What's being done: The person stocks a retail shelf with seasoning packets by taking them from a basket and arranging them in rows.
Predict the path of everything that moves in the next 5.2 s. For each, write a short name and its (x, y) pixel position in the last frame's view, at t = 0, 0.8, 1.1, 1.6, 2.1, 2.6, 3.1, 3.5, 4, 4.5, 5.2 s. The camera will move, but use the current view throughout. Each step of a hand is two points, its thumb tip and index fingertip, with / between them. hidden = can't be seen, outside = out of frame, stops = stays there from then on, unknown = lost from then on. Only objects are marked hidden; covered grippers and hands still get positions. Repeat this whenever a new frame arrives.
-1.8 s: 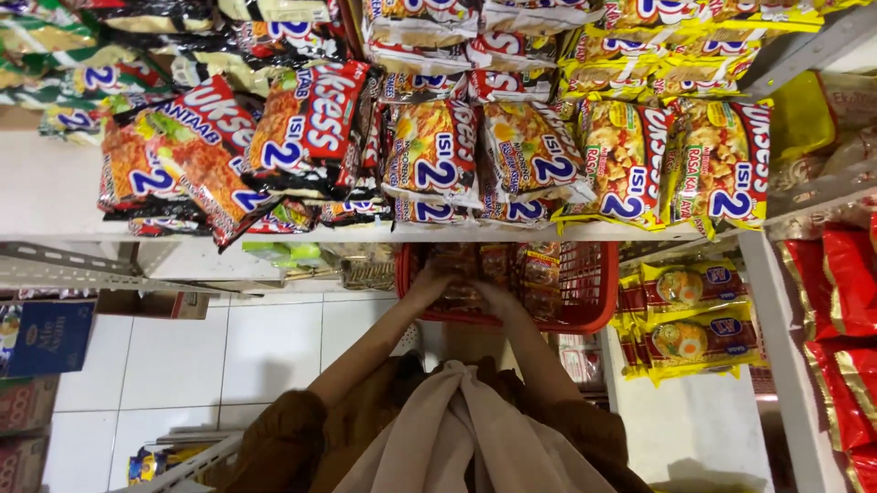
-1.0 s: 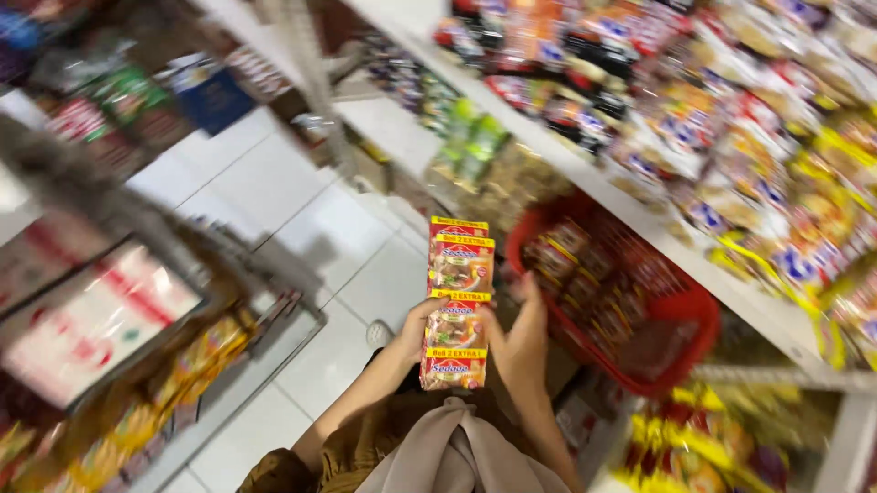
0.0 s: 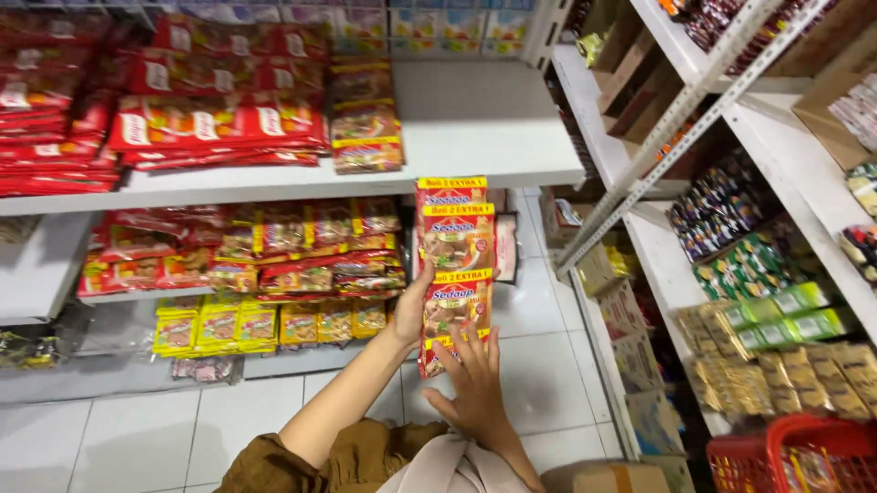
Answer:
red and yellow Sedaap seasoning strip: (455, 271) (358, 125) (349, 108) (355, 103) (367, 109) stops
red and yellow Sedaap seasoning strip: hidden hidden hidden hidden hidden hidden hidden hidden hidden (762, 429) (735, 483)
left hand: (429, 257)/(472, 255) (348, 177)/(336, 144) (352, 174)/(345, 154) (344, 180)/(342, 149) (347, 204)/(339, 178) (570, 388)/(589, 368) (706, 457)/(718, 451) (722, 450)/(736, 447) (803, 439)/(797, 448) (778, 390)/(786, 421) (744, 459)/(744, 484)
right hand: (422, 381)/(435, 335) (358, 198)/(364, 153) (355, 177)/(356, 130) (351, 165)/(360, 126) (416, 262)/(428, 227) (627, 443)/(644, 433) outside (728, 453)/(726, 452) (752, 424)/(738, 418) (769, 446)/(754, 430) outside

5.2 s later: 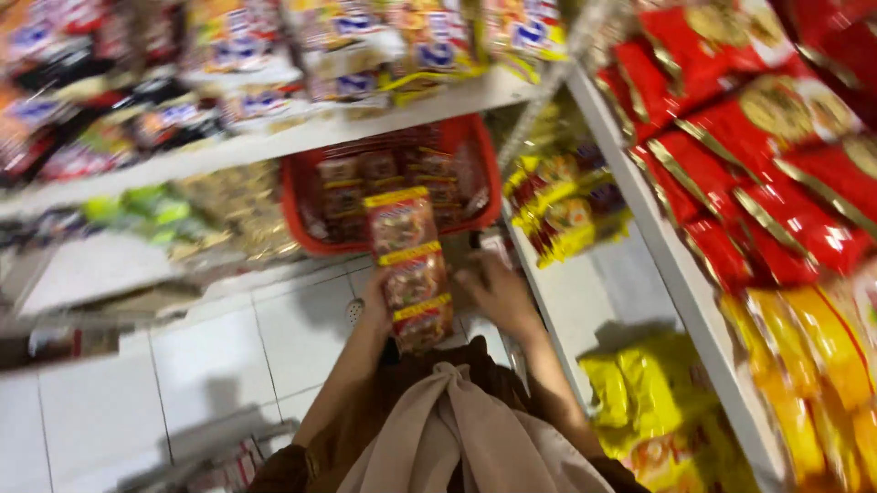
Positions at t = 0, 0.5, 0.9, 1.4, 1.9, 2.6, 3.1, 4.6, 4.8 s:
red and yellow Sedaap seasoning strip: (410, 271) (324, 353) outside outside outside outside outside hidden hidden
left hand: (389, 266)/(412, 258) (300, 360)/(338, 322) outside/(285, 476) outside outside outside outside (408, 274)/(409, 258) (411, 189)/(413, 177)
right hand: (462, 276)/(473, 254) (371, 444)/(345, 399) (362, 484)/(333, 462) outside outside outside outside (454, 281)/(448, 272) (457, 200)/(452, 187)

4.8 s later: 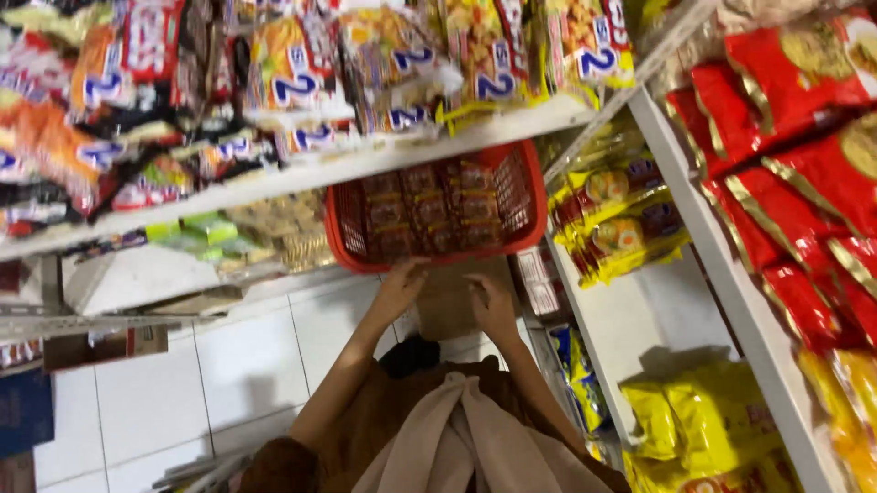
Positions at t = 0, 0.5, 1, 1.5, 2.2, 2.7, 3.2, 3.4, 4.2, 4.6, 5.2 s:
red and yellow Sedaap seasoning strip: hidden hidden hidden hidden (440, 243) (439, 319) (412, 463) outside outside outside outside
left hand: (423, 277)/(426, 262) (432, 269)/(429, 265) (406, 269)/(405, 268) (382, 274)/(383, 274) (428, 256)/(422, 249) (421, 315)/(443, 303) (394, 437)/(411, 407) outside/(361, 477) outside outside outside
right hand: (473, 292)/(468, 278) (433, 268)/(437, 262) (412, 296)/(416, 286) (397, 301)/(398, 291) (460, 248)/(465, 231) (452, 337)/(457, 294) (407, 480)/(386, 433) outside outside outside outside

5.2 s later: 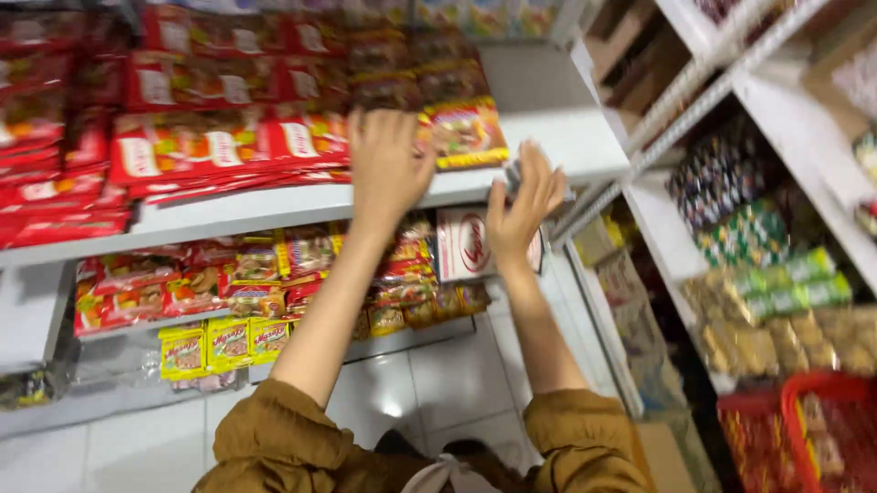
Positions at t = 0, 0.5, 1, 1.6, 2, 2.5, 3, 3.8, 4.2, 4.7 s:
red and yellow Sedaap seasoning strip: hidden hidden hidden outside (859, 448) outside (824, 471) outside outside outside
left hand: (432, 140)/(413, 125) (486, 396)/(505, 372) (627, 457)/(649, 452) (836, 453)/(829, 438) (825, 432)/(816, 426) outside (815, 470)/(822, 454) (778, 489)/(780, 482) outside/(613, 439) outside
right hand: (499, 183)/(525, 155) (560, 466)/(573, 454) outside (833, 460)/(850, 464) (828, 448)/(822, 454) outside (763, 489)/(775, 476) outside outside outside

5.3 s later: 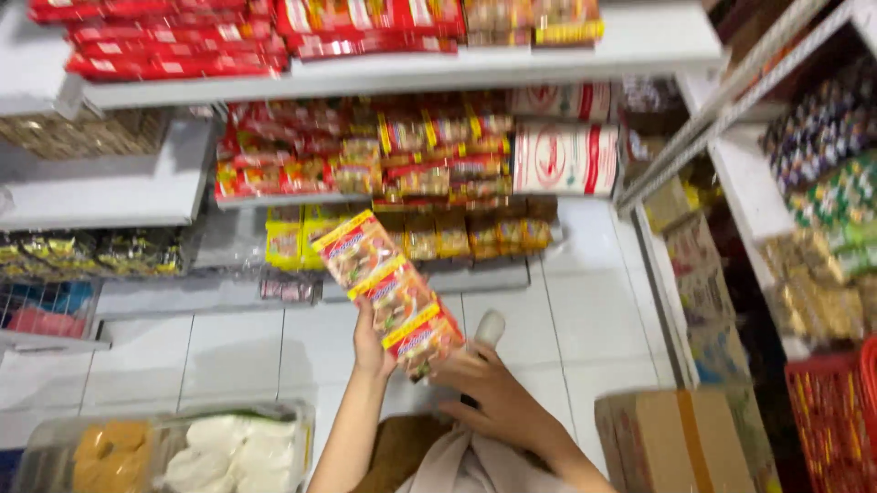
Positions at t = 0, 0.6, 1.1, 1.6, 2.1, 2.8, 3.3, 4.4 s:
red and yellow Sedaap seasoning strip: (389, 294) (614, 104) (626, 21) outside outside stops
left hand: (359, 297)/(396, 276) (551, 126)/(559, 72) (563, 61)/(560, 22) (560, 67)/(564, 29) (541, 100)/(555, 78) (600, 331)/(611, 329) (781, 366)/(796, 367) (824, 414)/(873, 406)
right hand: (443, 410)/(430, 377) (598, 157)/(616, 118) (648, 32)/(653, 36) (635, 16)/(635, 14) (628, 195)/(640, 171) (637, 359)/(640, 343) (832, 417)/(840, 408) (852, 422)/(846, 424)

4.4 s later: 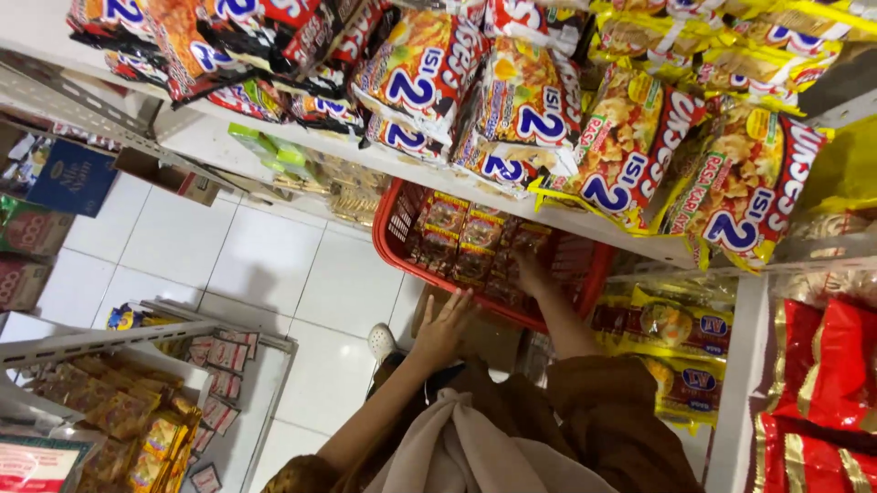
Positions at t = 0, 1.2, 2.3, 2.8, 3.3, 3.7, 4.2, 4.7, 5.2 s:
red and yellow Sedaap seasoning strip: (518, 260) (477, 352) outside outside outside outside hidden hidden hidden
left hand: (467, 344)/(478, 305) (466, 342)/(435, 321) outside outside outside outside outside (338, 395)/(346, 371) (422, 310)/(431, 278)
right hand: (510, 266)/(514, 259) (518, 323)/(509, 307) (234, 449)/(222, 431) outside outside outside (299, 436)/(292, 418) (420, 367)/(423, 350) (481, 268)/(493, 265)

